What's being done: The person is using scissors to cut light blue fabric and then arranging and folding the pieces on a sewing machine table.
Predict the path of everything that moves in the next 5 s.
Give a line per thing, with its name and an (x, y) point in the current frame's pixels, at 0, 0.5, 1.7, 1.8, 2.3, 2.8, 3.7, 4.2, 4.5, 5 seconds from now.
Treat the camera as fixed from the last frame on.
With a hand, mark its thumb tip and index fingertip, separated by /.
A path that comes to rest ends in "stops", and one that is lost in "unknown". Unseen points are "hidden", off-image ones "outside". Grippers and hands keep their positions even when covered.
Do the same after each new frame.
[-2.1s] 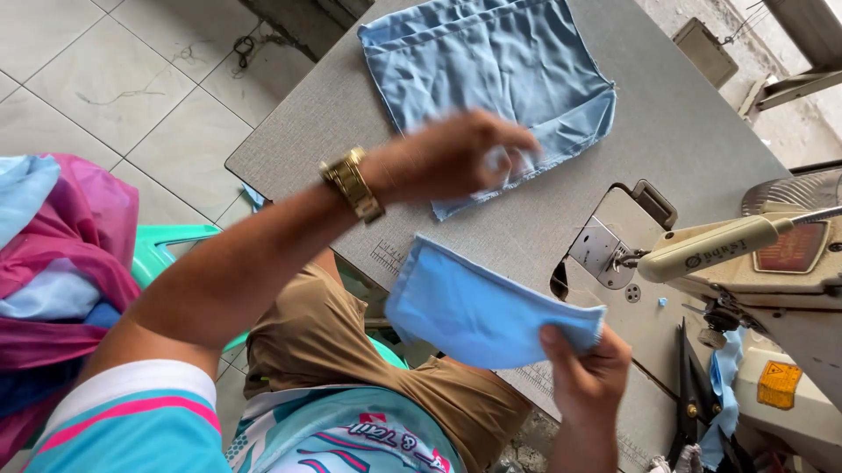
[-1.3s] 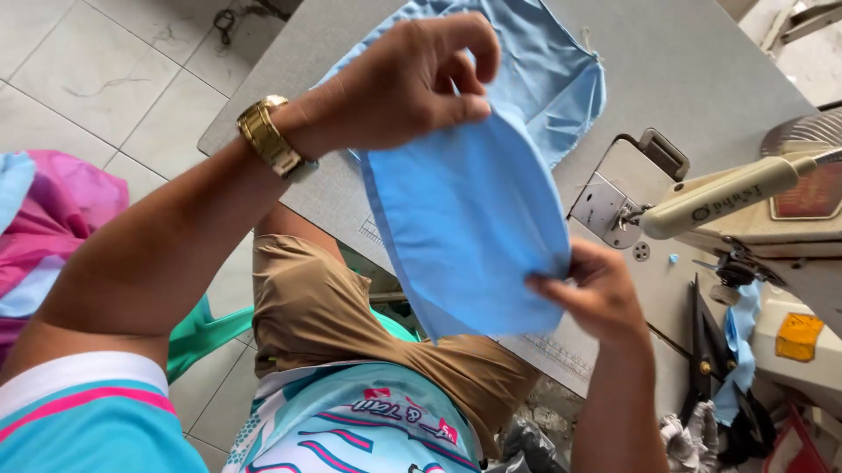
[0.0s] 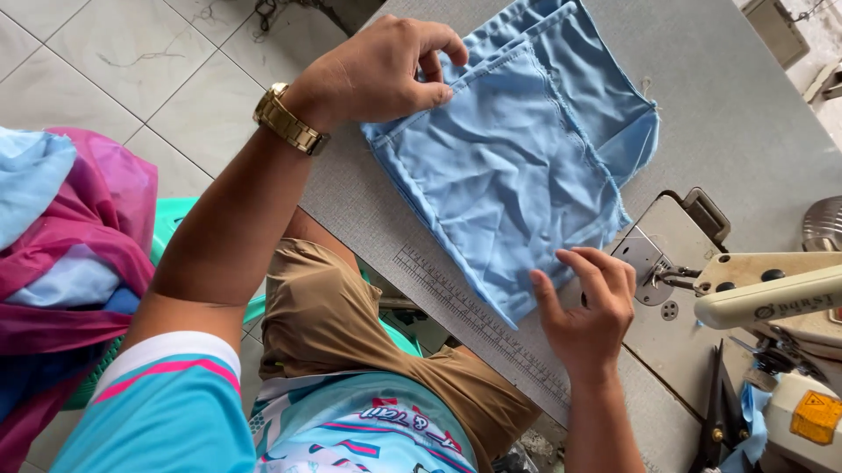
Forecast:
small light blue fabric piece: (497, 181) (507, 186) (487, 200) (486, 200) (476, 196) (471, 201) (467, 210) (396, 230) (415, 146) (515, 197)
large light blue folded fabric: (579, 99) (579, 99) (579, 99) (579, 99) (579, 99) (579, 99) (579, 99) (512, 218) (442, 294) (541, 343)
left hand: (449, 91)/(464, 69) (469, 85)/(467, 72) (443, 104)/(494, 66) (461, 116)/(490, 58) (441, 103)/(482, 57) (430, 99)/(479, 66) (427, 108)/(482, 67) (405, 172)/(407, 161) (480, 216)/(497, 193) (557, 303)/(588, 249)
right hand: (536, 269)/(558, 253) (575, 263)/(578, 263) (568, 275)/(599, 250) (570, 277)/(586, 268) (506, 304)/(506, 297) (533, 278)/(550, 264) (528, 289)/(550, 254) (442, 314)/(453, 272) (493, 320)/(506, 291) (585, 305)/(615, 276)

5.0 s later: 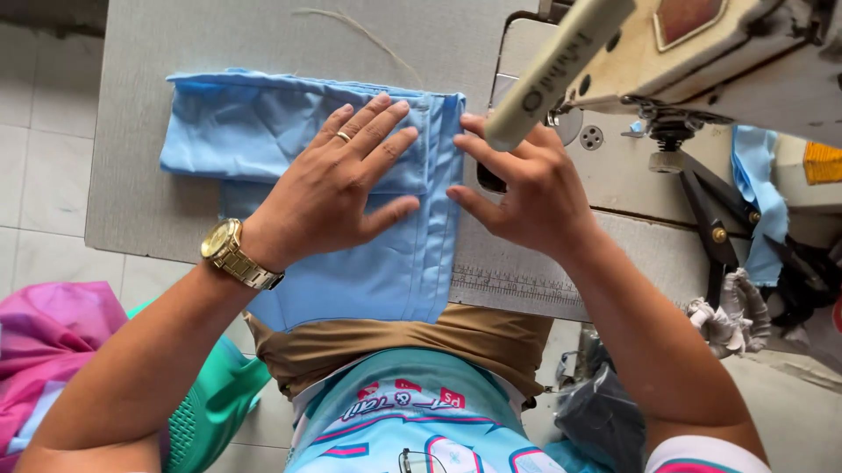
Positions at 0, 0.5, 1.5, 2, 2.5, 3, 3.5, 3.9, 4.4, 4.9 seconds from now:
small light blue fabric piece: (292, 130) (307, 124) (329, 125) (326, 126) (319, 126) (314, 123) (313, 122) (312, 126) (297, 126) (289, 138)
large light blue folded fabric: (368, 260) (387, 253) (407, 241) (408, 238) (399, 239) (396, 234) (395, 231) (390, 237) (382, 236) (360, 257)
left hand: (418, 204)/(415, 132) (399, 171)/(428, 119) (436, 168)/(437, 103) (434, 177)/(439, 107) (434, 180)/(440, 106) (431, 176)/(440, 102) (431, 173)/(431, 95) (426, 176)/(430, 100) (412, 175)/(412, 101) (418, 181)/(413, 103)
right hand: (450, 189)/(459, 142) (459, 190)/(466, 140) (462, 185)/(482, 157) (463, 184)/(481, 159) (464, 162)/(467, 132) (435, 160)/(444, 108) (432, 161)/(441, 107) (455, 148)/(451, 105) (454, 153)/(454, 110) (416, 166)/(421, 114)

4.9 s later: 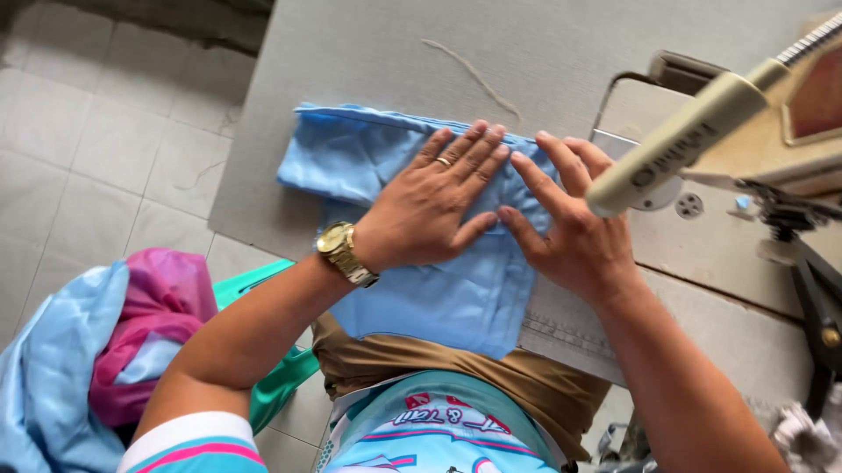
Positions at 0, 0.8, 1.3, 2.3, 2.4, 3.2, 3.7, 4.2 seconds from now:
large light blue folded fabric: (441, 282) (400, 266) (403, 264) stops
left hand: (500, 219)/(509, 147) (235, 147)/(217, 98) (283, 106)/(286, 107) (281, 113)/(279, 89) (283, 114)/(279, 91) (283, 114)/(280, 100) (280, 113)/(278, 97) (290, 107)/(288, 92)
right hand: (501, 205)/(516, 158) (493, 216)/(502, 166) (492, 214)/(500, 166) (489, 216)/(497, 169) (489, 216)/(497, 169) (489, 215)/(498, 167) stops

